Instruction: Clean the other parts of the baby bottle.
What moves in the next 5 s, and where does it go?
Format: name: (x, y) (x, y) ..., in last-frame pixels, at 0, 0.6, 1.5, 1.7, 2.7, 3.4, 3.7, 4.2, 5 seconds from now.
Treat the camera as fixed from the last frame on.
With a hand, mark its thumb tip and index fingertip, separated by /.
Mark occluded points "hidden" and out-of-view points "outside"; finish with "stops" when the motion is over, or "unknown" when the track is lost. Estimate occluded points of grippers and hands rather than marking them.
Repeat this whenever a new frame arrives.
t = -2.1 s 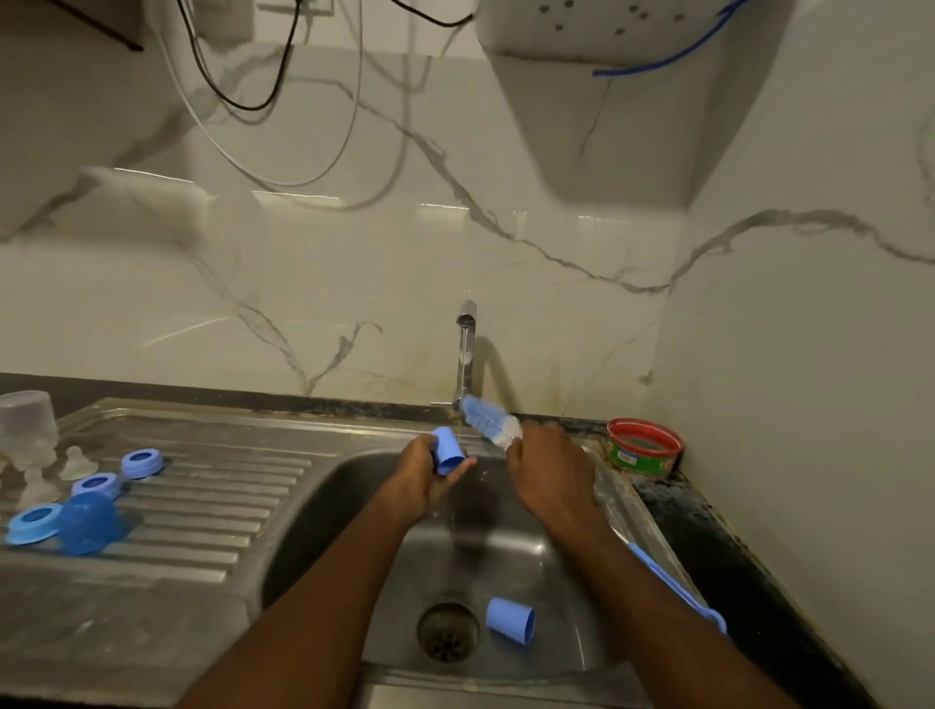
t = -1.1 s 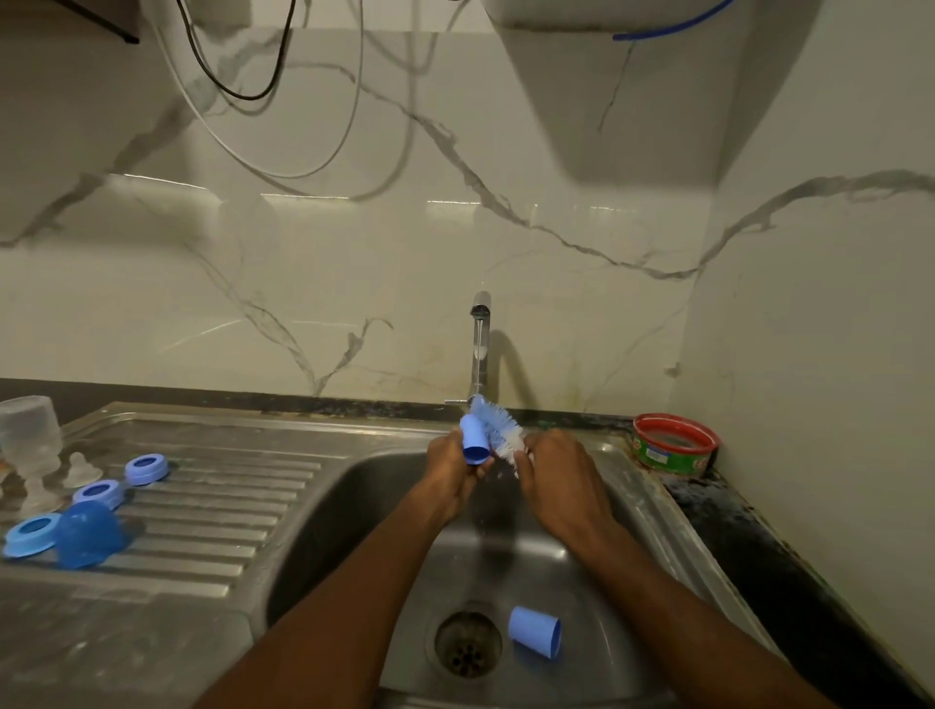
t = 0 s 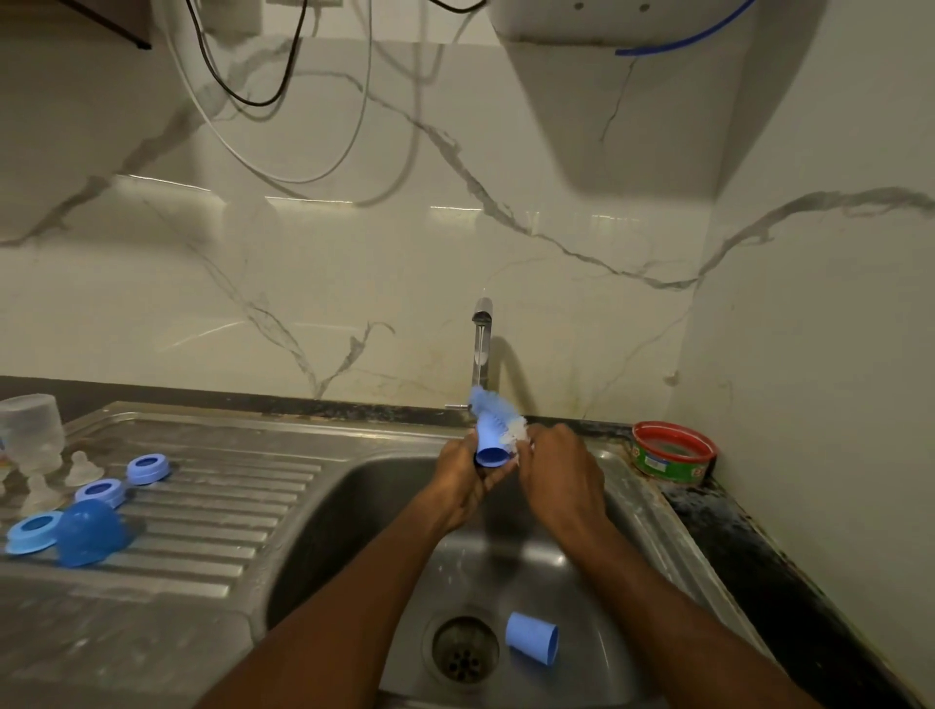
blue and white bottle brush: (504, 420) (489, 437) (500, 443) (502, 435) (513, 442) (524, 443) (511, 445) stops
light blue bottle cap: (492, 441) (461, 439) (472, 441) (476, 445) (482, 452) (487, 451) (480, 460) (481, 456) (468, 451)
left hand: (478, 436)/(498, 444) (454, 406)/(468, 430) (508, 426)/(498, 437) (509, 440)/(500, 435) (517, 459)/(506, 438) (505, 469)/(506, 444) (488, 448)/(495, 433) (497, 451)/(488, 433) (486, 449)/(465, 432)
right hand: (519, 442)/(529, 435) (505, 469)/(511, 447) (524, 455)/(524, 444) (523, 449)/(525, 439) (538, 452)/(540, 438) (546, 451)/(549, 437) (536, 456)/(538, 444) stops

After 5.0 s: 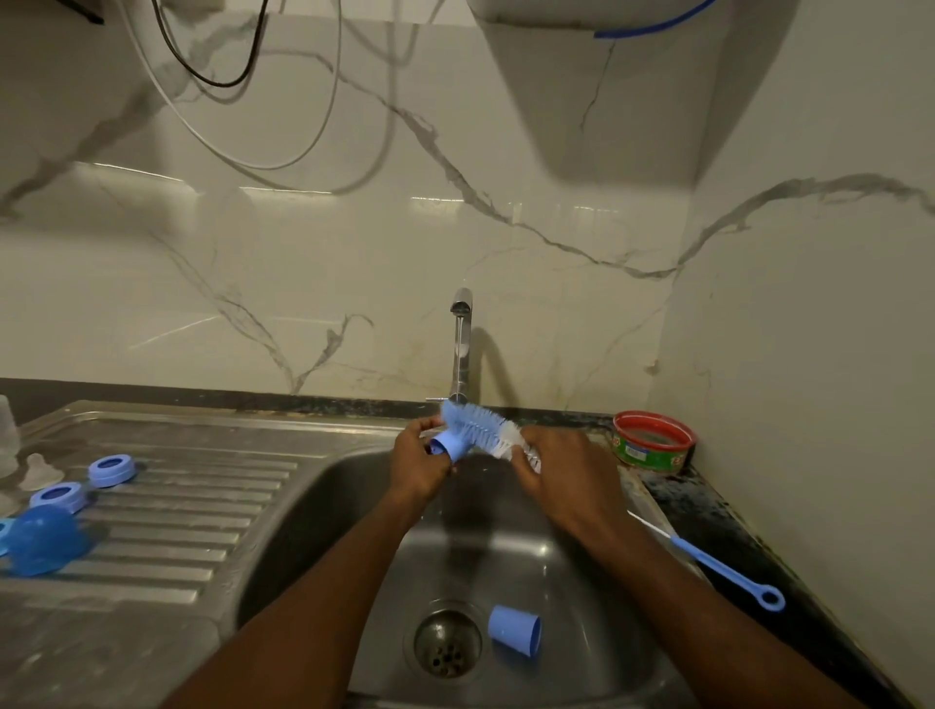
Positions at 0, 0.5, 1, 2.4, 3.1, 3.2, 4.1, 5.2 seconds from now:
blue and white bottle brush: (491, 431) (487, 442) (492, 444) (499, 416) (496, 423) (497, 418) (512, 437) (524, 434)
light blue bottle cap: (449, 444) (451, 458) (459, 460) (472, 442) (447, 431) (463, 435) (446, 451) (440, 467)
left hand: (466, 443)/(446, 425) (474, 448)/(462, 434) (475, 453)/(464, 445) (486, 443)/(483, 425) (462, 432)/(457, 426) (476, 437)/(474, 425) (454, 442)/(461, 426) (449, 482)/(445, 452)
right hand: (512, 445)/(516, 430) (504, 449)/(510, 439) (506, 452)/(513, 441) (520, 428)/(526, 421) (517, 433)/(522, 420) (516, 429)/(523, 422) (528, 446)/(538, 439) (540, 438)/(553, 432)

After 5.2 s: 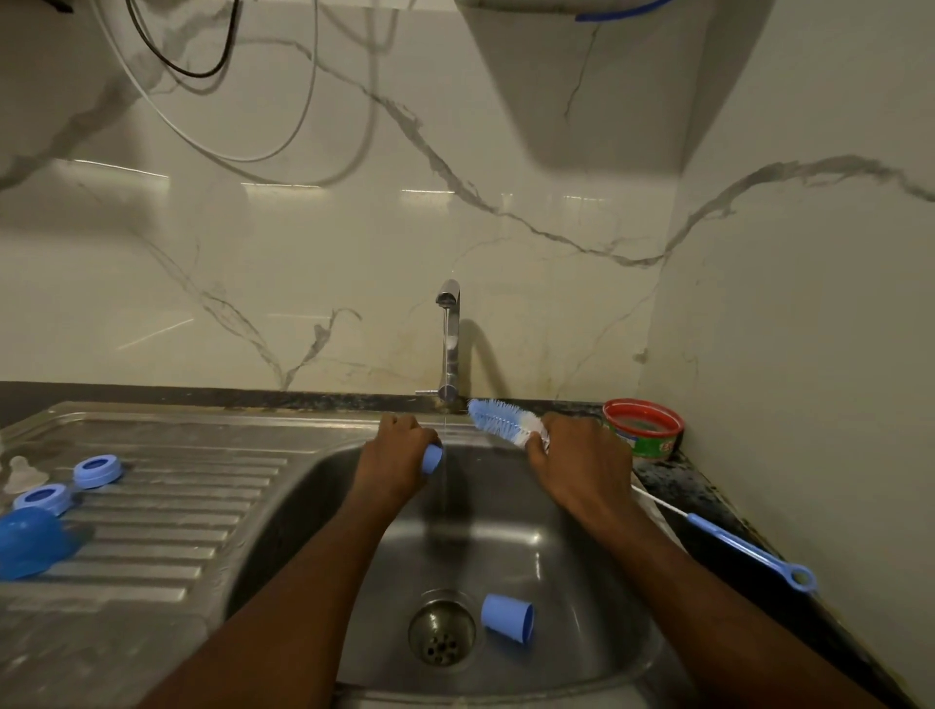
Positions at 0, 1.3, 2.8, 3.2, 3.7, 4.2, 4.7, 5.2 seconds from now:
blue and white bottle brush: (513, 424) (497, 443) (501, 477) (504, 491) (496, 516) (490, 474) (494, 480) (480, 494)
light blue bottle cap: (431, 459) (472, 446) (446, 461) (448, 453) (424, 500) (429, 462) (415, 470) (420, 489)
left hand: (440, 473)/(436, 444) (480, 475)/(478, 434) (446, 468)/(449, 439) (462, 474)/(442, 448) (410, 507)/(413, 478) (428, 483)/(415, 448) (419, 491)/(402, 465) (422, 503)/(399, 464)
right hand: (528, 427)/(541, 421) (507, 455)/(514, 433) (516, 470)/(531, 462) (517, 485)/(531, 468) (517, 496)/(521, 480) (510, 468)/(525, 459) (517, 481)/(527, 468) (500, 495)/(513, 481)

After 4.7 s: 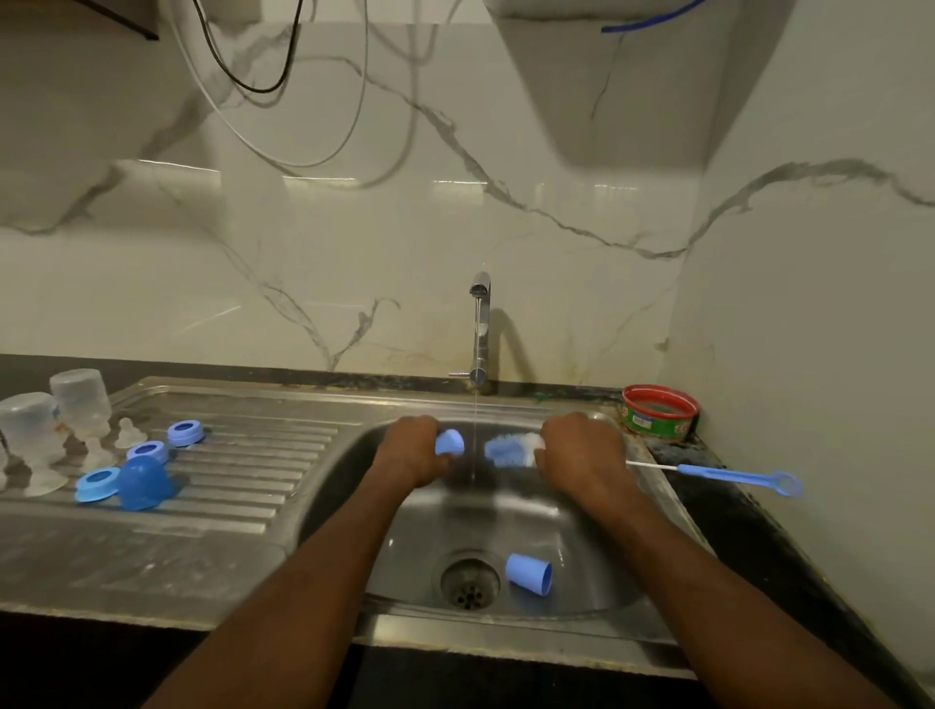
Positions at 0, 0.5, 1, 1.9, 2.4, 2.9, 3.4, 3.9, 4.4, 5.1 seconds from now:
blue and white bottle brush: (519, 450) (506, 462) (367, 399) (289, 425) (498, 485) (531, 485) (525, 462) (521, 461) stops
light blue bottle cap: (449, 443) (452, 458) (295, 414) (195, 458) (188, 446) stops
light blue bottle cap: (529, 573) (529, 573) (529, 573) (529, 573) (529, 573) (533, 572) (474, 449) (478, 438) (475, 425) (476, 424)
left hand: (452, 459)/(437, 437) (455, 468)/(435, 435) (298, 422)/(275, 393) (224, 429)/(190, 398) (425, 475)/(422, 464) (520, 582)/(535, 544) (479, 462)/(465, 434) (487, 453)/(470, 429) (483, 445)/(465, 424) (483, 443)/(468, 417)
right hand: (539, 451)/(548, 441) (524, 462)/(535, 452) (385, 395)/(406, 389) (311, 421)/(329, 411) (520, 466)/(523, 452) (556, 470)/(560, 463) (551, 457)/(554, 450) (549, 458)/(550, 448) (543, 461)/(546, 447) (541, 458)/(545, 446)

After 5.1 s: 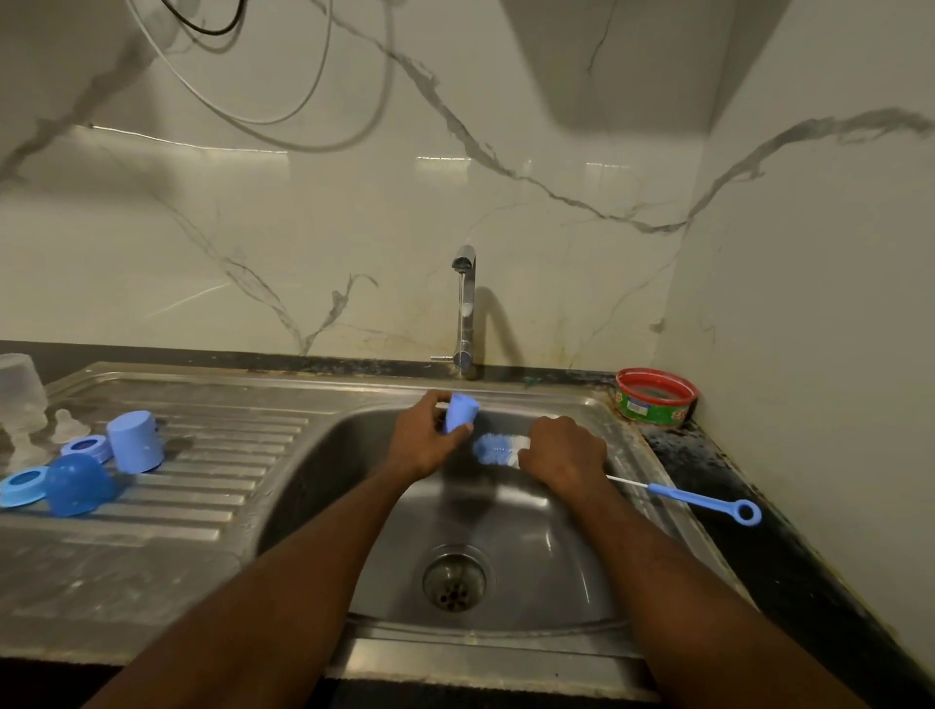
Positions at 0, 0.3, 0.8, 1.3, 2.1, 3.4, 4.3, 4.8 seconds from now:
blue and white bottle brush: (504, 450) (506, 456) (505, 431) (507, 387) (492, 413) (488, 391) (488, 376) (496, 375)
light blue bottle cap: (460, 412) (463, 426) (451, 420) (434, 398) (460, 410) (471, 403) (483, 411) (475, 388)
left hand: (468, 432)/(452, 405) (473, 439)/(456, 410) (465, 435)/(447, 411) (447, 412)/(433, 386) (470, 423)/(471, 396) (462, 394)/(474, 400) (471, 405)/(483, 410) (467, 388)/(475, 397)
right hand: (530, 448)/(535, 435) (529, 456)/(534, 437) (530, 431)/(541, 421) (522, 386)/(542, 383) (504, 411)/(519, 403) (510, 421)/(519, 409) (501, 419)/(513, 408) (514, 407)/(520, 391)

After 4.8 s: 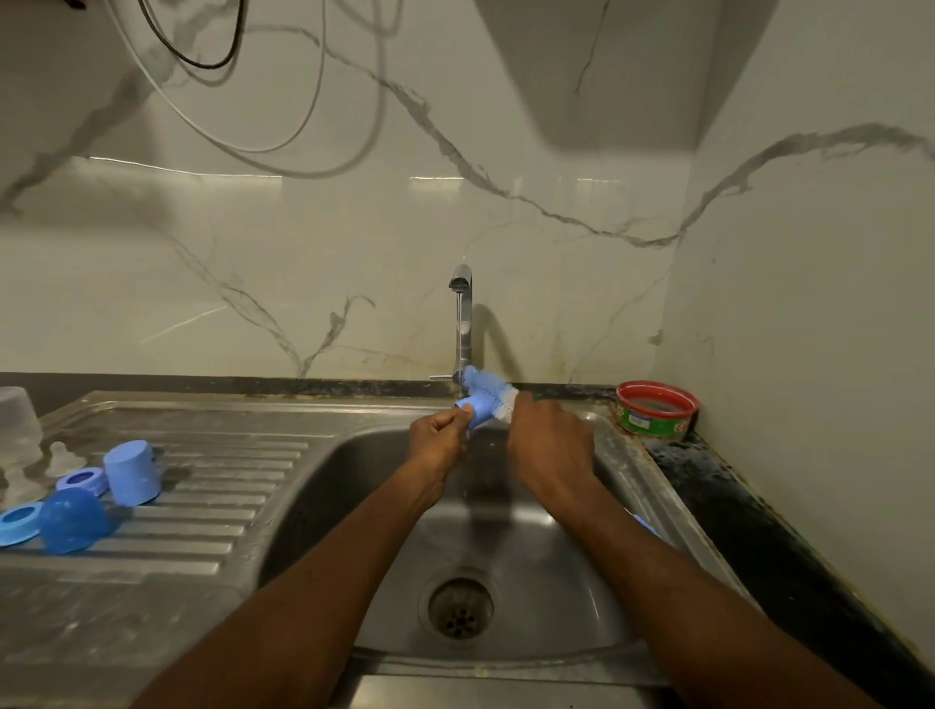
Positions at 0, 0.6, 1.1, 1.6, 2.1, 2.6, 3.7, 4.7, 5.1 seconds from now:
blue and white bottle brush: (497, 393) (462, 403) (486, 387) (497, 405) (500, 407) (507, 419) (499, 416) (475, 409) (487, 405)
left hand: (468, 407)/(476, 416) (452, 416)/(474, 414) (470, 420)/(488, 414) (467, 423)/(484, 415) (462, 425)/(477, 423) (460, 418)/(475, 421) (457, 425)/(470, 429) (460, 413)/(469, 414) (461, 408)/(463, 408)
right hand: (516, 425)/(521, 409) (489, 422)/(494, 404) (487, 423)/(503, 413) (504, 423)/(512, 422) (509, 424)/(522, 422) (516, 433)/(525, 429) (511, 427)/(523, 427) (499, 442)/(505, 429) (509, 437)/(511, 423)

